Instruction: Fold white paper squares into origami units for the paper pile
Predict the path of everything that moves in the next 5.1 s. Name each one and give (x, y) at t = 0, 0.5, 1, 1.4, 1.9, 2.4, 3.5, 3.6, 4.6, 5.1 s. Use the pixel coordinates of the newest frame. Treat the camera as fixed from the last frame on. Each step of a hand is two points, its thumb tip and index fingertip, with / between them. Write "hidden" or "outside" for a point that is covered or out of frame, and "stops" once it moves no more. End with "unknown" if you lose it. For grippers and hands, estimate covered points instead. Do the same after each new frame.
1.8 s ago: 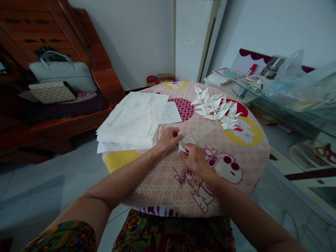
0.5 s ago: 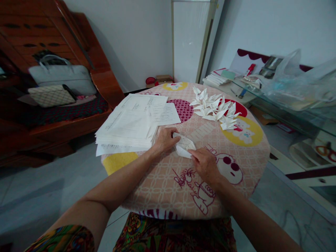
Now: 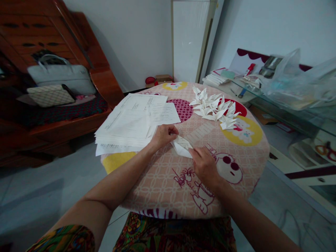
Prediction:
left hand: (175, 137)/(177, 136) (174, 136)/(178, 135) (182, 149)/(183, 149) (180, 150)/(182, 148) (176, 153)/(181, 152) (175, 149)/(179, 148) (174, 141)/(183, 136) (174, 139)/(180, 134) (178, 148)/(183, 151) (185, 153)/(185, 154)
right hand: (195, 156)/(187, 150) (186, 156)/(182, 147) (194, 155)/(187, 149) (195, 155)/(193, 159) (191, 157)/(189, 157) (192, 156)/(190, 158) (190, 156)/(186, 153) (190, 157)/(187, 158) (193, 146)/(187, 148) (188, 144)/(186, 146)

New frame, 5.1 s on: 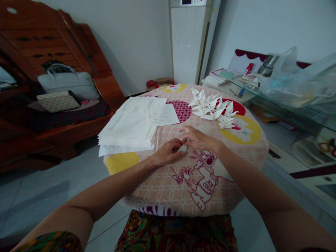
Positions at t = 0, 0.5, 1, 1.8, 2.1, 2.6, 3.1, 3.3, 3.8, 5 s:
left hand: (183, 152)/(183, 154) (182, 151)/(184, 150) (181, 151)/(185, 153) (176, 158)/(182, 151) (178, 158)/(181, 141) (180, 149)/(181, 140) (184, 145)/(181, 138) (179, 145)/(174, 131) (176, 146)/(175, 138) (174, 146)/(176, 144)
right hand: (186, 144)/(184, 145) (185, 141)/(184, 144) (184, 142)/(182, 144) (186, 146)/(184, 134) (186, 146)/(186, 133) (186, 146)/(186, 135) (185, 142)/(186, 143) (190, 146)/(192, 147) (188, 151)/(182, 147) (184, 155)/(181, 147)

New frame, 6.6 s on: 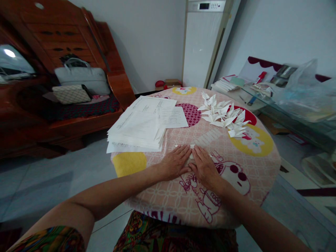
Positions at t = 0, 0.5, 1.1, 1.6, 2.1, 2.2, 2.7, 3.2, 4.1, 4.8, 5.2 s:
left hand: (191, 170)/(191, 152) (191, 171)/(188, 151) (173, 143)/(175, 142) (183, 149)/(181, 148) (187, 152)/(184, 151) (189, 153)/(189, 151) (192, 148)/(187, 153) (190, 150)/(192, 150) (189, 162)/(192, 160) stops
right hand: (191, 163)/(191, 150) (191, 164)/(191, 151) (190, 164)/(191, 150) (202, 155)/(197, 150) (204, 153)/(204, 154) (204, 153)/(203, 154) (204, 147)/(202, 155) (206, 153)/(211, 162) (198, 163)/(194, 162) stops

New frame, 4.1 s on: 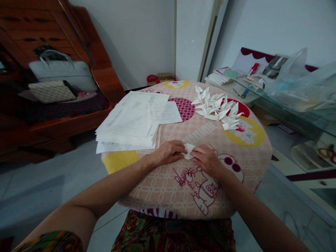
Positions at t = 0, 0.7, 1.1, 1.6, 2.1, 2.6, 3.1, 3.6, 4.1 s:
right hand: (192, 157)/(189, 157) (193, 156)/(190, 159) (192, 157)/(190, 158) (192, 156)/(190, 158) (194, 153)/(193, 158) (193, 155)/(193, 158) (194, 152)/(195, 156) stops

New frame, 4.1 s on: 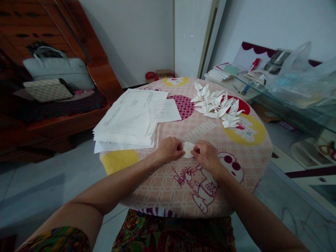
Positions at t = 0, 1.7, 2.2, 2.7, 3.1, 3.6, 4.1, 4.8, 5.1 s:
white folded origami paper: (188, 150) (185, 149) (185, 149) (186, 145) (190, 147) (194, 155) (190, 155) stops
left hand: (183, 151)/(180, 153) (180, 157)/(182, 158) (181, 145)/(186, 139) (187, 142)/(184, 142) (191, 147)/(190, 144) (188, 158)/(192, 160) (186, 163)/(191, 157) (187, 161)/(190, 162) (187, 158)/(188, 160)
right hand: (194, 151)/(195, 155) (191, 151)/(188, 152) (192, 152)/(190, 153) (191, 147)/(196, 150) (193, 145)/(194, 143) (190, 150)/(187, 148) (192, 162)/(191, 160) (194, 160)/(192, 164) (195, 157)/(194, 162)

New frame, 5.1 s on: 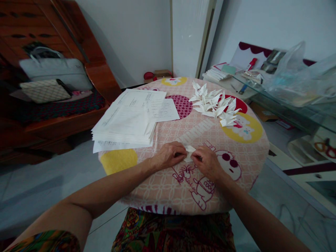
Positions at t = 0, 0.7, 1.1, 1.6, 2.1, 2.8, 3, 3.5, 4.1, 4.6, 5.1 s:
left hand: (185, 156)/(187, 158) (185, 156)/(188, 156) (185, 153)/(184, 156) (185, 152)/(184, 154) (187, 157)/(187, 158) (184, 153)/(183, 155) (184, 153)/(182, 155) (184, 153)/(183, 155) (174, 153)/(185, 151) (180, 158)/(188, 158) (180, 159)/(188, 158)
right hand: (194, 156)/(193, 160) (192, 156)/(189, 158) (192, 156)/(188, 154) (192, 157)/(188, 155) (192, 159)/(191, 161) (193, 156)/(190, 158) (193, 156)/(189, 159) (192, 157)/(189, 159) (193, 158)/(189, 159) (193, 159)/(190, 158) (209, 163)/(204, 165)

